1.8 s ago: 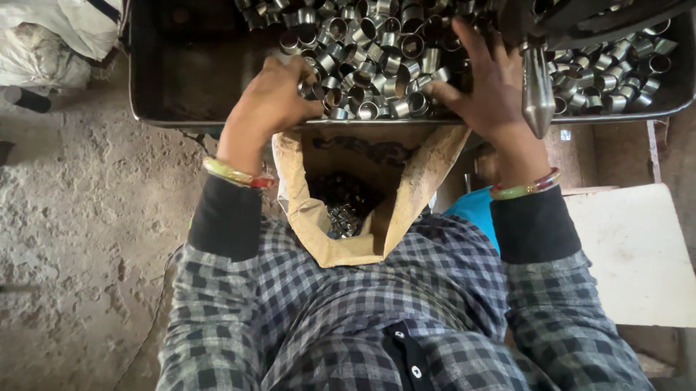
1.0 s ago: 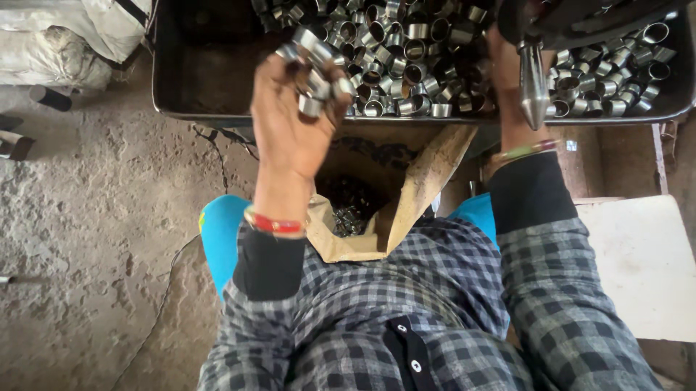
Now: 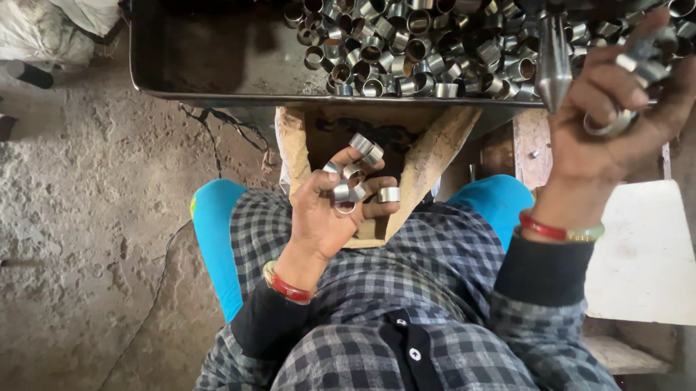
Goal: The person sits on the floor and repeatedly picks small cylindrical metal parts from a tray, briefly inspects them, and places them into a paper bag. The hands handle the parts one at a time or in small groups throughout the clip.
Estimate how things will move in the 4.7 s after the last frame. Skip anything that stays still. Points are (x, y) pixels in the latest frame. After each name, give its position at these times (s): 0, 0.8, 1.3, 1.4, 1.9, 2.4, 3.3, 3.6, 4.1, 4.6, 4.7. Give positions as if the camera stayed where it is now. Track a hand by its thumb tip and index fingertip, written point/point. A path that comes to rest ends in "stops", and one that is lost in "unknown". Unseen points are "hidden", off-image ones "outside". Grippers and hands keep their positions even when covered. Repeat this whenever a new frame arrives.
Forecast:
bunch of shiny metal rings: (358, 174) (359, 181) (364, 185) (359, 188) hidden hidden hidden hidden hidden hidden hidden
bunch of shiny metal rings: (633, 81) (518, 187) (506, 192) (501, 192) (403, 182) (426, 171) (410, 202) (402, 213) (399, 217) (401, 201) (403, 196)
bunch of shiny metal rings: hidden hidden hidden hidden hidden hidden hidden hidden (281, 39) (350, 119) (368, 154)
left hand: (333, 176)/(360, 152) (346, 200)/(360, 154) (351, 210)/(365, 172) (354, 207)/(363, 180) (371, 184)/(394, 180) (370, 192)/(369, 183) (325, 70)/(325, 49) (333, 11)/outside (293, 28)/(296, 8) (334, 114)/(342, 83) (351, 146)/(364, 124)
right hand: (690, 76)/(654, 52) (549, 173)/(522, 158) (533, 177)/(506, 158) (527, 177)/(498, 157) (418, 167)/(420, 140) (437, 170)/(432, 147) (425, 199)/(401, 179) (416, 208)/(389, 188) (412, 213)/(387, 194) (416, 200)/(393, 176) (420, 194)/(396, 169)

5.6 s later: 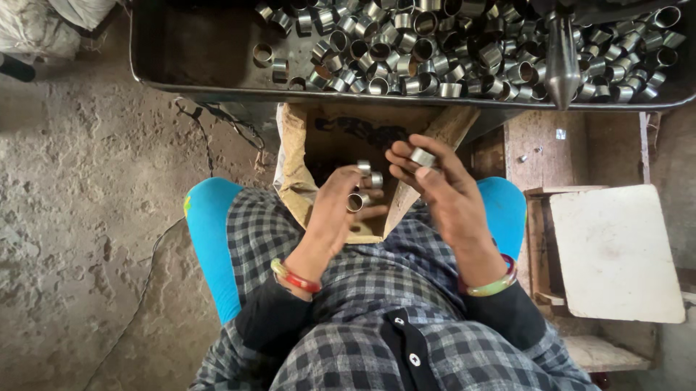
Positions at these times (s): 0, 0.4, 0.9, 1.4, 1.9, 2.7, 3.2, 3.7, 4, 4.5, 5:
bunch of shiny metal rings: (421, 160) (439, 178) (439, 187) (437, 192) (438, 194) (448, 149) (542, 162) (557, 163) (547, 167) (547, 172) (458, 153)
bunch of shiny metal rings: hidden hidden hidden (253, 55) (285, 46) (350, 173) hidden hidden hidden hidden hidden
bunch of shiny metal rings: hidden hidden hidden hidden hidden hidden hidden hidden (309, 30) (257, 47) (359, 166)
left hand: (359, 176)/(368, 172) (348, 146)/(350, 138) (319, 62)/(305, 42) (267, 70)/(248, 38) (266, 34)/(280, 25) (351, 186)/(360, 177) (352, 171)/(352, 157) (340, 81)/(326, 54) (341, 92)/(319, 28) (275, 28)/(271, 17) (333, 145)/(377, 135)
right hand: (423, 169)/(414, 139) (441, 187)/(430, 165) (442, 189)/(428, 176) (442, 192)/(427, 180) (443, 189)/(428, 176) (449, 147)/(443, 125) (542, 157)/(542, 143) (558, 158)/(558, 144) (548, 161)/(547, 147) (552, 167)/(549, 154) (457, 158)/(449, 135)

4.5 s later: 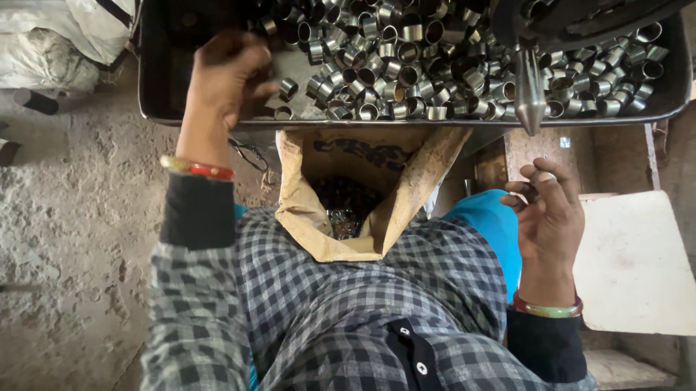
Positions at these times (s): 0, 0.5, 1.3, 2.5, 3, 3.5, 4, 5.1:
bunch of shiny metal rings: (541, 181) (448, 167) hidden hidden hidden hidden hidden hidden
bunch of shiny metal rings: (254, 76) (354, 182) hidden hidden hidden hidden hidden hidden
bunch of shiny metal rings: hidden hidden hidden (274, 61) (322, 117) (339, 170) (349, 191) (349, 206)
left hand: (270, 58)/(267, 48) (329, 164)/(371, 152) (327, 110)/(293, 85) (238, 36)/(262, 29) (310, 147)/(318, 81) (326, 172)/(343, 133) (334, 206)/(341, 178) (358, 211)/(367, 178)
right hand: (545, 176)/(542, 163) (447, 172)/(439, 150) (520, 111)/(589, 64) (471, 113)/(502, 56) (473, 111)/(506, 57) (472, 111)/(509, 61) (475, 109)/(511, 56) (616, 19)/(572, 25)

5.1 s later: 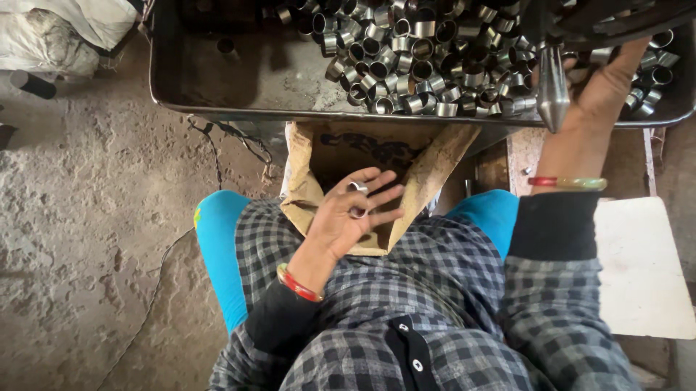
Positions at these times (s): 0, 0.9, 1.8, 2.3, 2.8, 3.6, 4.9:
bunch of shiny metal rings: (358, 199) (377, 204) (370, 204) hidden hidden hidden hidden
bunch of shiny metal rings: (587, 65) (408, 179) (415, 218) (414, 214) (391, 205) (420, 198) (434, 220)
left hand: (367, 204)/(377, 171) (407, 201)/(394, 177) (384, 203)/(386, 188) (370, 194)/(355, 173) (358, 186)/(390, 193) (388, 202)/(382, 188) (334, 42)/outside
right hand: (638, 21)/(591, 25) (427, 174)/(419, 155) (422, 201)/(402, 191) (433, 197)/(407, 190) (404, 202)/(393, 182) (418, 202)/(413, 188) (444, 206)/(432, 201)

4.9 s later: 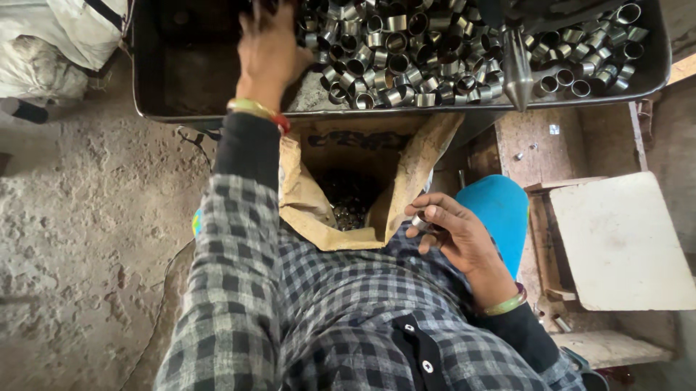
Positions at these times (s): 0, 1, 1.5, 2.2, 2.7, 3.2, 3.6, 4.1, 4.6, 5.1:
bunch of shiny metal rings: (422, 222) (406, 212) (416, 216) (422, 213) (419, 212) (417, 176) (421, 198) (397, 213) (405, 228) (404, 226)
bunch of shiny metal rings: hidden hidden hidden hidden (302, 55) (355, 186) (360, 202) hidden hidden hidden
left hand: (309, 54)/(284, 3) (309, 180)/(337, 160) (284, 101)/(269, 88) (365, 98)/(325, 51) (311, 63)/(305, 27) (330, 167)/(357, 159) (338, 182)/(350, 173) (385, 215)/(387, 185) (310, 68)/(291, 24) (323, 74)/(312, 45)
right hand: (431, 208)/(418, 204) (420, 213)/(403, 193) (427, 209)/(410, 201) (431, 204)/(415, 200) (431, 205)/(419, 195) (432, 183)/(418, 160) (431, 193)/(419, 179) (396, 208)/(380, 193) (411, 211)/(396, 204) (415, 209)/(392, 207)

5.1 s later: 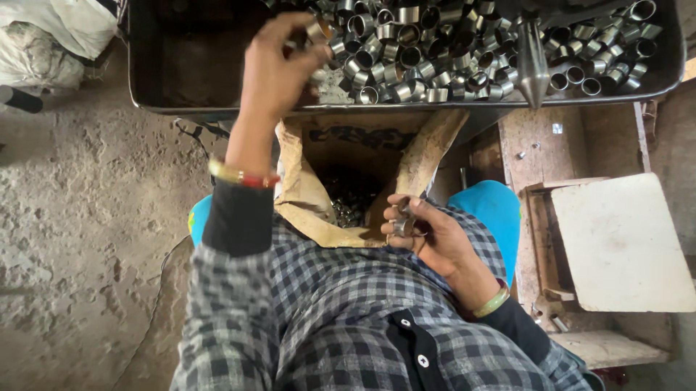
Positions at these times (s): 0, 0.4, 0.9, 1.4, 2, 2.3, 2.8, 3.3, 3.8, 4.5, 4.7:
bunch of shiny metal rings: (405, 219) (407, 210) (400, 208) (383, 203) (497, 222) (486, 215) (467, 204) (442, 215) (401, 230) hidden hidden
bunch of shiny metal rings: (313, 43) (393, 202) (371, 186) (355, 183) hidden hidden hidden hidden hidden hidden hidden
bunch of shiny metal rings: hidden hidden hidden hidden hidden hidden (332, 39) (312, 55) (357, 189) (359, 193) (349, 189)
left hand: (326, 62)/(315, 31) (390, 210)/(406, 185) (377, 195)/(380, 168) (363, 192)/(361, 168) (384, 198)/(381, 168) (352, 88)/(336, 40) (346, 92)/(338, 47) (309, 41)/(309, 21) (340, 175)/(353, 160) (343, 186)/(352, 169) (335, 184)/(343, 168)
right hand: (416, 202)/(393, 200) (423, 185)/(394, 186) (420, 194)/(389, 183) (408, 216)/(385, 181) (515, 226)/(489, 220) (634, 211)/(593, 205) (473, 184)/(454, 188) (446, 199)/(425, 196) (409, 211)/(387, 203) (393, 206)/(384, 203) (422, 193)/(411, 191)

